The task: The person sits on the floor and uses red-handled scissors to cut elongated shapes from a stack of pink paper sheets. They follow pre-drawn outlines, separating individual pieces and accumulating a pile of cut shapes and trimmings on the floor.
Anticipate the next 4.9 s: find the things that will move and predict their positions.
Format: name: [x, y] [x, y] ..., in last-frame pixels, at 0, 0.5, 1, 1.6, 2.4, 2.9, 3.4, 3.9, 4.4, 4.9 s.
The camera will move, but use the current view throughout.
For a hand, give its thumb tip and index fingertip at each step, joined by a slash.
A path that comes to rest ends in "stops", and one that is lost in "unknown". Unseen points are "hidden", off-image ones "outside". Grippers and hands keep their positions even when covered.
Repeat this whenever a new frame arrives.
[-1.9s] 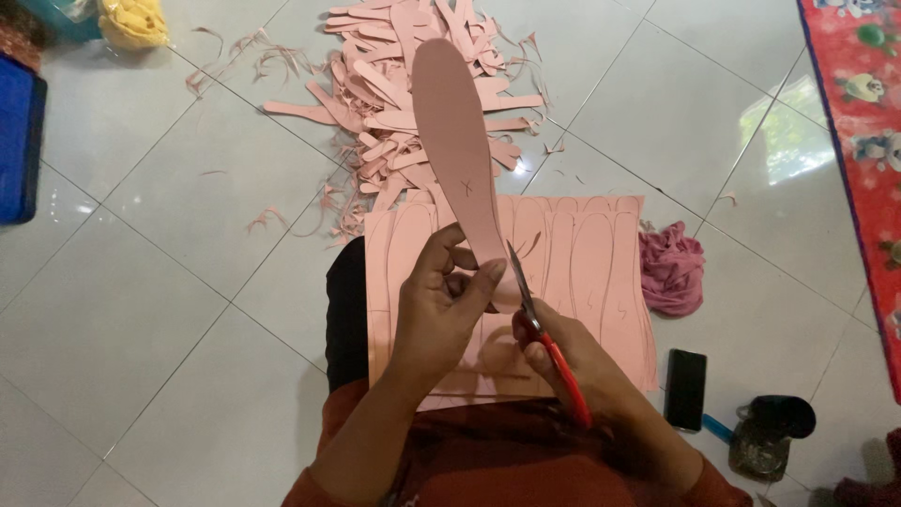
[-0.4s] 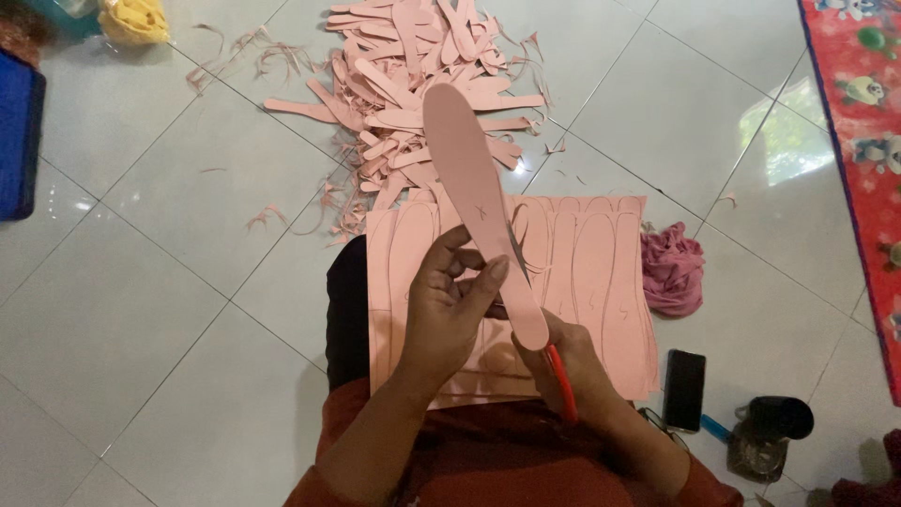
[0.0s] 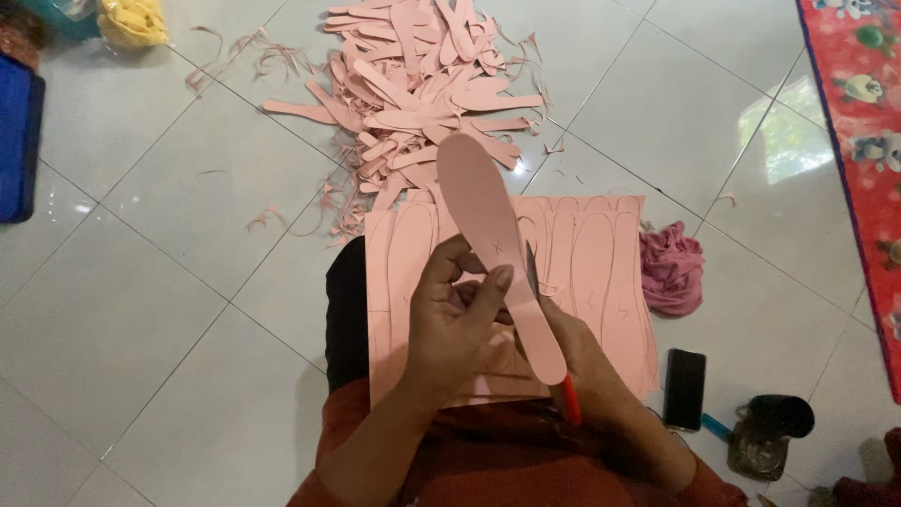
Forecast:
red-handled scissors: [543, 317] [541, 304] [538, 304] [547, 323] [547, 324] [556, 311] [573, 312] [599, 292] [561, 290] [582, 302]
elongated pink paper cutout: [501, 256] [503, 260] [512, 288] [519, 299] [526, 321] [479, 313] [477, 83] [486, 131] stops
pink paper piece with drawn outlines: hidden hidden [495, 297] [495, 297] [495, 297] [495, 297] [495, 297] [495, 297] [513, 299] [532, 282]
left hand: [503, 272]/[491, 240] [508, 273]/[497, 239] [499, 268]/[490, 243] [508, 277]/[500, 252] [518, 294]/[511, 271] [484, 280]/[482, 254] [468, 99]/[387, 36] [440, 319]/[401, 270] [500, 342]/[465, 293] [485, 283]/[486, 270]
right hand: [520, 335]/[506, 296] [517, 338]/[510, 307] [518, 338]/[510, 304] [508, 357]/[514, 307] [512, 346]/[509, 296] [539, 324]/[532, 340] [555, 326]/[546, 337] [576, 311]/[609, 315] [548, 309]/[576, 294] [558, 313]/[574, 303]

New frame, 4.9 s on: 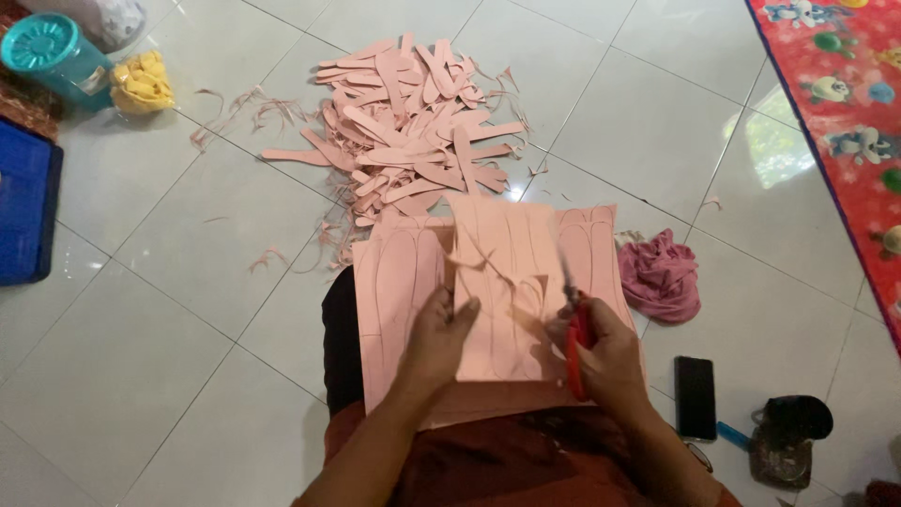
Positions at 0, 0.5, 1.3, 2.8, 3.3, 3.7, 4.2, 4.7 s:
red-handled scissors: [574, 313] [572, 349] [532, 371] [537, 366] [540, 360] [541, 363] [541, 362] [549, 356]
pink paper piece with drawn outlines: [504, 289] [428, 189] [400, 200] [375, 206] [402, 204] [404, 202] [408, 210] [442, 214]
left hand: [477, 301]/[478, 290] [439, 244]/[400, 205] [469, 285]/[394, 221] [459, 287]/[390, 233] [466, 293]/[401, 239] [469, 295]/[410, 239] [458, 292]/[410, 240] [474, 299]/[438, 248]
right hand: [552, 326]/[568, 315] [559, 356]/[532, 341] [525, 397]/[494, 366] [520, 375]/[530, 389] [527, 369]/[522, 383] [528, 368]/[529, 387] [527, 368]/[531, 387] [532, 356]/[532, 379]

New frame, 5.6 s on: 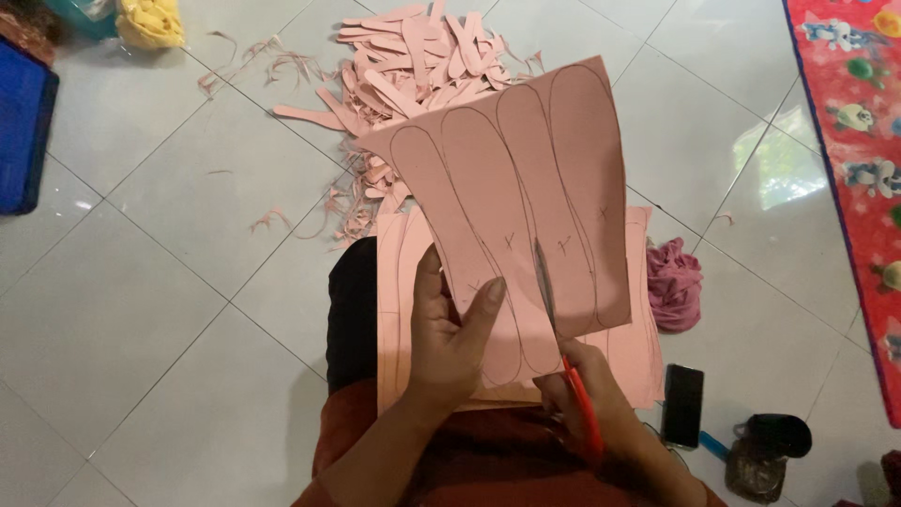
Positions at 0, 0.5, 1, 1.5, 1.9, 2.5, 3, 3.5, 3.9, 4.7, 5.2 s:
red-handled scissors: [563, 355] [562, 356] [562, 355] [554, 347] [550, 349] [543, 354] [549, 353] [547, 351] [548, 350] [554, 350] [565, 347]
pink paper piece with drawn outlines: [518, 218] [518, 215] [505, 239] [520, 258] [515, 255] [503, 261] [516, 286] [513, 284] [513, 294] [514, 312] [509, 327]
left hand: [496, 286]/[470, 234] [490, 276]/[468, 231] [476, 276]/[462, 236] [493, 293]/[483, 257] [489, 290]/[477, 254] [471, 264]/[465, 243] [489, 280]/[481, 252] [485, 278]/[476, 250] [486, 264]/[470, 255] [494, 282]/[476, 256] [508, 293]/[492, 264]
right hand: [534, 375]/[527, 368] [535, 361]/[532, 387] [558, 369]/[543, 385] [547, 355]/[538, 368] [539, 353]/[535, 377] [534, 362]/[529, 374] [534, 361]/[524, 362] [534, 354]/[531, 375] [537, 354]/[533, 376] [548, 350]/[536, 378] [556, 354]/[549, 376]

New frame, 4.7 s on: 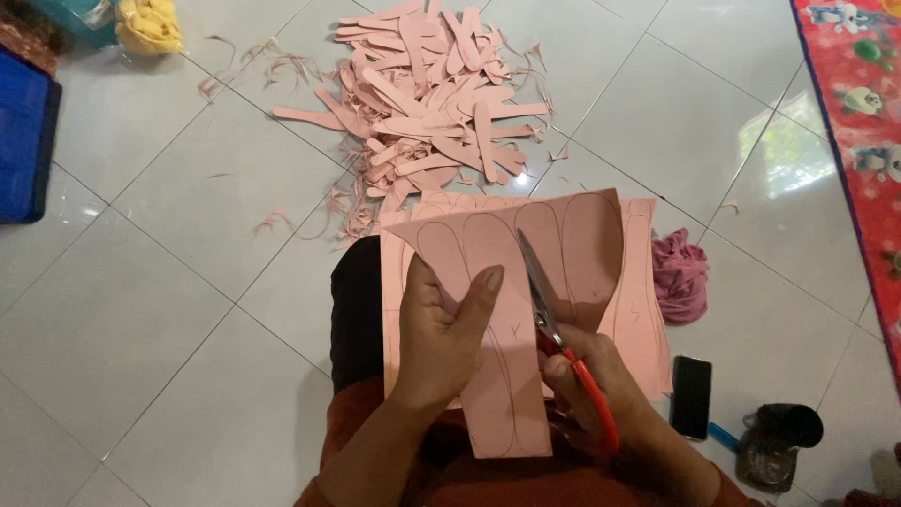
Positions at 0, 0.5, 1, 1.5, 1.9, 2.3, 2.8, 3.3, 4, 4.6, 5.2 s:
red-handled scissors: [558, 344] [569, 341] [568, 335] [581, 340] [577, 344] [546, 324] [524, 314] [536, 327] [539, 334] [547, 336] [559, 345]
pink paper piece with drawn outlines: [515, 307] [511, 322] [500, 334] [497, 349] [491, 351] [471, 355] [446, 340] [451, 360] [461, 359] [461, 358] [452, 365]
left hand: [494, 277]/[476, 252] [509, 288]/[493, 260] [515, 292]/[501, 253] [523, 304]/[505, 276] [518, 314]/[504, 278] [501, 295]/[485, 278] [472, 278]/[467, 249] [483, 311]/[485, 278] [490, 308]/[490, 264] [490, 310]/[487, 261] [483, 317]/[489, 264]
right hand: [551, 344]/[540, 373] [559, 348]/[554, 371] [565, 346]/[550, 368] [577, 354]/[547, 355] [574, 354]/[558, 373] [559, 320]/[544, 372] [517, 304]/[520, 347] [524, 341]/[503, 320] [529, 350]/[501, 311] [529, 348]/[539, 357] [551, 358]/[557, 370]

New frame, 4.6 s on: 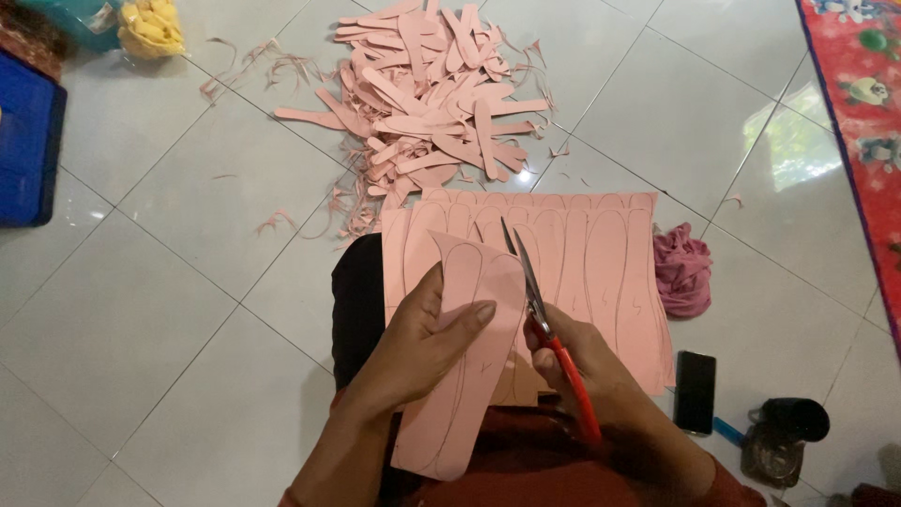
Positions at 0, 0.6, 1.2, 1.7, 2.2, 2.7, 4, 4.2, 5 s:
red-handled scissors: [548, 332] [560, 341] [539, 308] [554, 314] [554, 329] [541, 329] [545, 344] [549, 348] [553, 337]
pink paper piece with drawn outlines: [462, 355] [453, 362] [411, 302] [421, 306] [402, 289] [380, 265] [390, 222] [393, 219] [423, 163]
left hand: [490, 307]/[487, 258] [483, 314]/[489, 262] [488, 287]/[500, 264] [490, 293]/[515, 285] [463, 290]/[478, 275] [506, 279]/[503, 267] [487, 298]/[496, 290] [486, 301]/[493, 298] [486, 263]/[475, 248]
right hand: [530, 344]/[540, 353] [552, 354]/[559, 367] [539, 318]/[506, 334] [562, 333]/[510, 324] [567, 347]/[528, 354] [533, 348]/[511, 343] [543, 362]/[545, 378] [547, 364]/[559, 383] [543, 347]/[551, 363]

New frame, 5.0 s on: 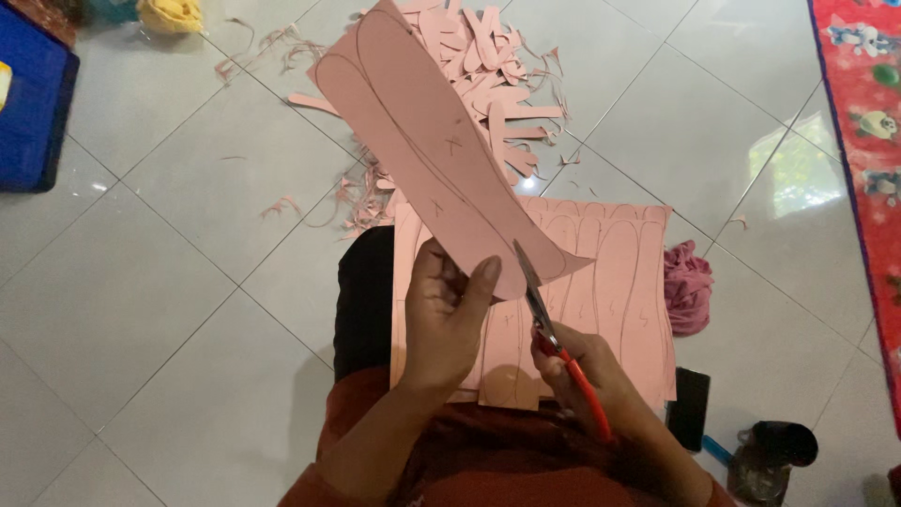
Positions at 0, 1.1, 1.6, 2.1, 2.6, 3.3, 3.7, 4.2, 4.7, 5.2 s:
pink paper piece with drawn outlines: [439, 158] [468, 159] [522, 175] [503, 180] [515, 198] [509, 203] [515, 221] [531, 247] [522, 240] [513, 260]
left hand: [494, 263]/[483, 247] [498, 274]/[495, 261] [516, 284]/[515, 287] [500, 273]/[504, 282] [504, 270]/[494, 291] [490, 257]/[486, 262] [482, 266]/[473, 237] [507, 289]/[500, 262] [505, 281]/[500, 260] [492, 278]/[482, 242]
right hand: [544, 352]/[549, 368] [540, 346]/[552, 371] [545, 347]/[530, 347] [543, 343]/[545, 371] [544, 359]/[542, 372] [535, 351]/[545, 372] [541, 367]/[509, 362] [532, 355]/[520, 344] [533, 348]/[538, 371] [533, 365]/[510, 360]

